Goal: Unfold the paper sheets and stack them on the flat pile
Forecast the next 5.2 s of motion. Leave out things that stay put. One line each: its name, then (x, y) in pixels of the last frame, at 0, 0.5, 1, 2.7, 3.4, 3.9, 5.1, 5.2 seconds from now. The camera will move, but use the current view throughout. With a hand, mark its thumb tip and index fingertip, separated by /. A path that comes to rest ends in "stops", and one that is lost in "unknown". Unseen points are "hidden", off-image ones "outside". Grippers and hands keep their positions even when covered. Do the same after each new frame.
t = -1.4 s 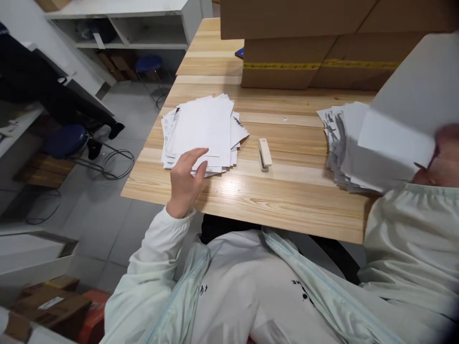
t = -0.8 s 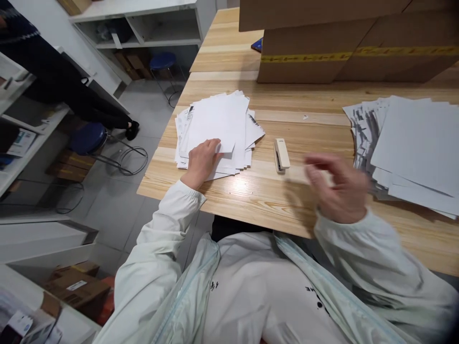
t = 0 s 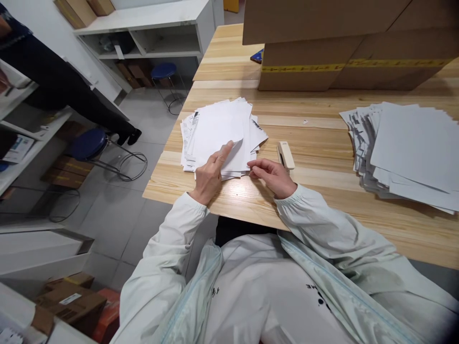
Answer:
white paper sheet: (219, 132) (219, 135) (248, 184) hidden (264, 193) (261, 202) (256, 207) (258, 207)
white paper sheet: (242, 143) (246, 142) (250, 142) (233, 189) hidden hidden hidden hidden
left hand: (218, 162)/(228, 146) (228, 167)/(231, 168) (226, 201)/(223, 179) (215, 163)/(203, 183) (233, 168)/(230, 185) (232, 169)/(231, 175) (217, 170)/(216, 181) (215, 170)/(218, 176)
right hand: (249, 169)/(248, 166) (252, 159)/(243, 159) (260, 169)/(260, 166) unknown

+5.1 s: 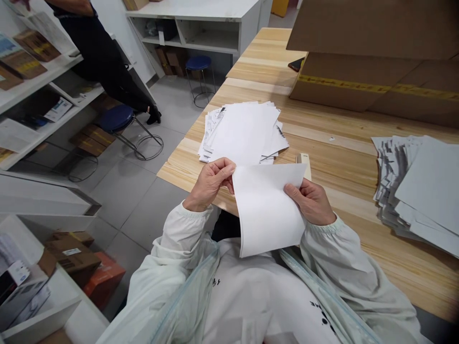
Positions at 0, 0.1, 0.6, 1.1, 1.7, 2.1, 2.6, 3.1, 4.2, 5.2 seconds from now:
white paper sheet: (268, 206) (269, 207) (297, 182) (286, 180) (283, 180) (320, 233) (321, 230) (320, 223) (263, 214) outside
left hand: (238, 163)/(232, 174) (235, 162)/(235, 170) (256, 181)/(258, 171) (257, 183)/(256, 173) (256, 181)/(250, 170) (300, 240)/(309, 233) (304, 232)/(314, 229) (299, 222)/(308, 216) (246, 224)/(251, 222) (242, 173)/(244, 162)
right hand: (285, 185)/(279, 185) (288, 183)/(284, 183) (306, 186)/(311, 187) (292, 188)/(300, 179) (293, 188)/(296, 179) (350, 216)/(343, 218) (354, 214)/(346, 222) (403, 192)/(396, 179) (358, 207)/(340, 202) outside

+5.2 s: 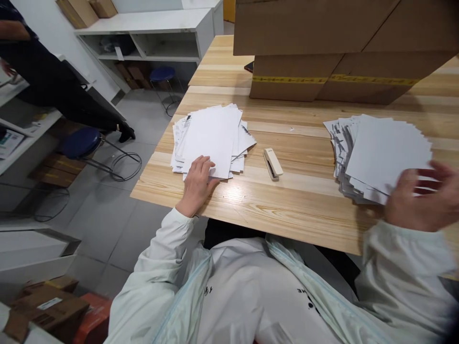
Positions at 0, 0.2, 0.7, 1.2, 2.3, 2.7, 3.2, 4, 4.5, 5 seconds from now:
white paper sheet: (211, 140) (210, 139) (210, 135) (189, 118) (209, 130) (210, 130) (212, 153) (228, 186) (241, 192) (240, 193)
white paper sheet: hidden hidden hidden (210, 136) hidden hidden hidden hidden (217, 177) (222, 188)
left hand: (216, 177)/(215, 167) (214, 174)/(211, 163) (199, 161)/(200, 161) (173, 150)/(182, 137) (218, 152)/(221, 154) (216, 155)/(221, 154) (224, 186)/(229, 184) (237, 228)/(242, 224) (203, 190)/(212, 189) (200, 183)/(209, 182)
right hand: (402, 176)/(423, 153) (285, 186)/(284, 177) (234, 169)/(232, 169) (231, 165)/(227, 166) (233, 166)/(227, 158) (233, 165)/(228, 159) (242, 153)/(236, 154) (237, 181)/(238, 185) (252, 185)/(252, 187) unknown

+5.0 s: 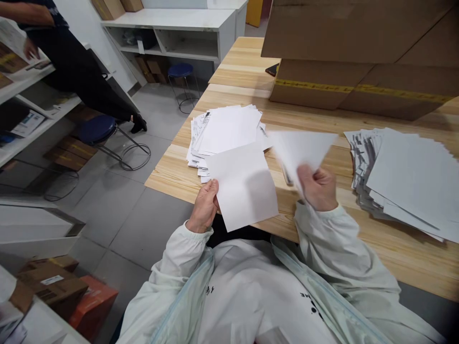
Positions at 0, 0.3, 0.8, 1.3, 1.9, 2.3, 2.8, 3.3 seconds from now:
white paper sheet: (257, 192) (256, 193) (268, 183) (267, 180) (317, 231) (319, 218) (321, 217) (317, 230)
left hand: (219, 178)/(226, 178) (229, 180)/(239, 178) (239, 184)/(244, 179) (242, 183)/(243, 174) (306, 233)/(310, 231) (301, 216)/(309, 211) (298, 209)/(307, 204) (298, 210)/(306, 204)

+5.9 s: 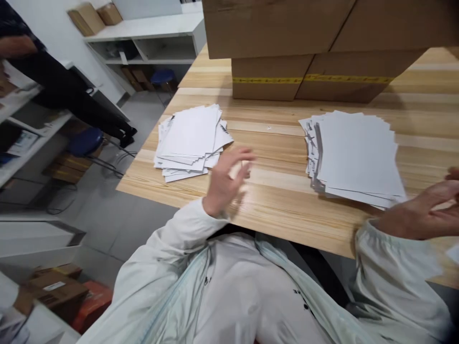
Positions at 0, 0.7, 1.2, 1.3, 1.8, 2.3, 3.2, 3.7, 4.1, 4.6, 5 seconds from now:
white paper sheet: (190, 131) (191, 128) (190, 127) (190, 127) (190, 130) (190, 129) (191, 128) (187, 128) (187, 147) (210, 180) (263, 148)
white paper sheet: hidden hidden hidden hidden (204, 137) hidden hidden (198, 128) (201, 163) (201, 140) (196, 173)
left hand: (249, 161)/(255, 159) (199, 151)/(197, 148) (195, 151)/(197, 155) (196, 153)/(197, 155) (180, 143)/(183, 150) (194, 151)/(200, 148) (198, 149)/(200, 150) (184, 149)/(190, 149) (189, 180)/(196, 176) (143, 175)/(152, 162) (173, 169)/(182, 166)
right hand: (456, 184)/(448, 158) (213, 154)/(213, 148) (207, 147)/(209, 146) (207, 150)/(208, 148) (208, 153)/(208, 149) (207, 145)/(210, 142) (207, 145)/(211, 143) (212, 141)/(214, 137) (205, 145)/(206, 162) (220, 177)/(219, 172) (272, 150)/(260, 153)

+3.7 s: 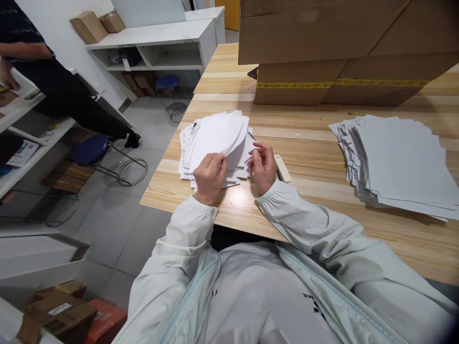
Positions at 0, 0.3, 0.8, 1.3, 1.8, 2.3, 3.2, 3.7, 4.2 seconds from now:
white paper sheet: (219, 136) (220, 158) (251, 195) (312, 159) (262, 195) (264, 191) (292, 200) (328, 234) (322, 217)
white paper sheet: (238, 136) (245, 174) (247, 150) (243, 187) (222, 190) hidden hidden hidden hidden
left hand: (221, 159)/(226, 159) (232, 193)/(238, 189) (188, 191)/(191, 175) (218, 182)/(221, 177) (218, 180)/(225, 177) (233, 194)/(240, 184) (254, 199)/(233, 173) (297, 228)/(300, 223) (284, 209)/(292, 208)
right hand: (254, 150)/(252, 145) (250, 155)/(243, 172) (271, 191)/(267, 184) (332, 160)/(310, 162) (282, 178)/(283, 182) (281, 193)/(286, 174) (311, 194)/(302, 196) (338, 210)/(336, 220) (338, 201)/(340, 208)

